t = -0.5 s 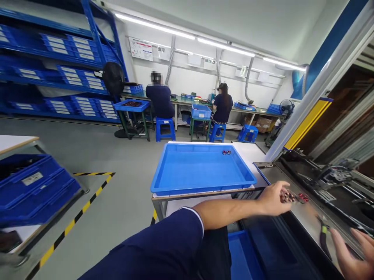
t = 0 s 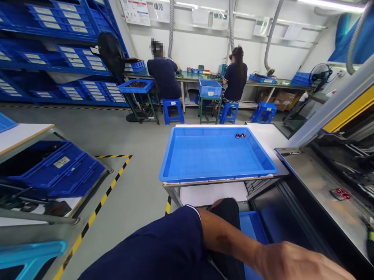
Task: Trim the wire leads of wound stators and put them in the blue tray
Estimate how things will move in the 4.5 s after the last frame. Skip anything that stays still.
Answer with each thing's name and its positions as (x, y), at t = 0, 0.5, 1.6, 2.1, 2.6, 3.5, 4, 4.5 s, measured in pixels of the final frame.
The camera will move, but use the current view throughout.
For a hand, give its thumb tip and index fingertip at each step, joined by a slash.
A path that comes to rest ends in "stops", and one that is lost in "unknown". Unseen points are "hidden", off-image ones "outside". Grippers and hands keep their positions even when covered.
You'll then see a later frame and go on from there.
copper wound stator: (341, 233) outside outside outside (343, 278) outside outside outside
right hand: (324, 277)/(310, 260) outside outside (265, 220)/(264, 221) outside outside outside outside

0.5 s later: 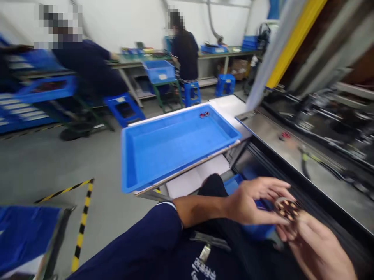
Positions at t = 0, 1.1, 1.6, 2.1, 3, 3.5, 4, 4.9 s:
copper wound stator: (287, 211) (293, 208) (287, 205) (282, 203) (294, 226) (294, 230) (291, 223) (294, 224)
left hand: (297, 246)/(290, 187) (301, 235)/(295, 186) unknown
right hand: (308, 232)/(305, 248) (295, 260)/(286, 251) (236, 183)/(237, 184) (275, 233)/(278, 249) (300, 238)/(303, 239) (306, 232)/(309, 233) (303, 240)/(306, 245) (305, 247)/(311, 252)

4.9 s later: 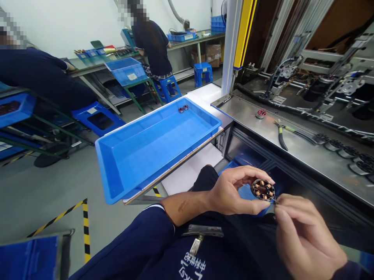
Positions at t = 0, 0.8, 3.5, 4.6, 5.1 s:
copper wound stator: (263, 190) (276, 198) hidden hidden hidden
left hand: (272, 212)/(272, 184) (288, 230)/(285, 193) unknown
right hand: (274, 207)/(276, 210) (282, 214)/(280, 214) unknown

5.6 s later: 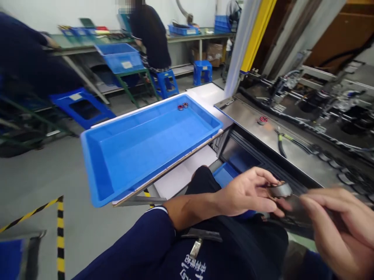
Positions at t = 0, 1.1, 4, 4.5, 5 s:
copper wound stator: (280, 190) (285, 201) hidden hidden (261, 186)
left hand: (279, 210)/(275, 184) (280, 200)/(287, 201) unknown

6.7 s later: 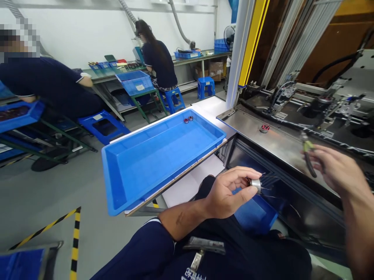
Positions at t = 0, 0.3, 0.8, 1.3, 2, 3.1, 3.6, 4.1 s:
green-handled wire cutters: (307, 149) (296, 223) (281, 232) (281, 234) (280, 235) (282, 230) (289, 240) (290, 245)
copper wound stator: (255, 186) (263, 188) (270, 196) (270, 198) (271, 202) (272, 207) (272, 209) (275, 205)
left hand: (259, 193)/(261, 180) (270, 202)/(271, 183) (278, 212)/(279, 192) (276, 212)/(278, 197) (276, 210)/(280, 202) (277, 221)/(282, 209) (278, 226)/(281, 204) (275, 215)/(284, 199)
right hand: (319, 155)/(305, 153) (280, 233)/(289, 207) (271, 241)/(278, 217) (275, 245)/(275, 221) (276, 247)/(279, 221) (279, 243)/(281, 218) (286, 259)/(286, 228) outside/(278, 243)

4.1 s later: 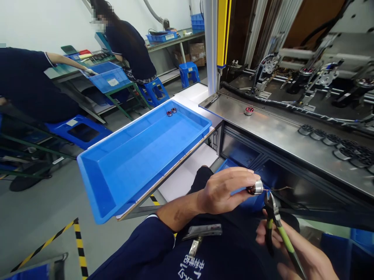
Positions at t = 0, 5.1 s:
green-handled wire cutters: (275, 219) (265, 121)
copper wound stator: (255, 187) (163, 113)
left hand: (257, 197)/(261, 181) (226, 99)/(224, 97)
right hand: (276, 259)/(264, 220) (261, 126)/(267, 125)

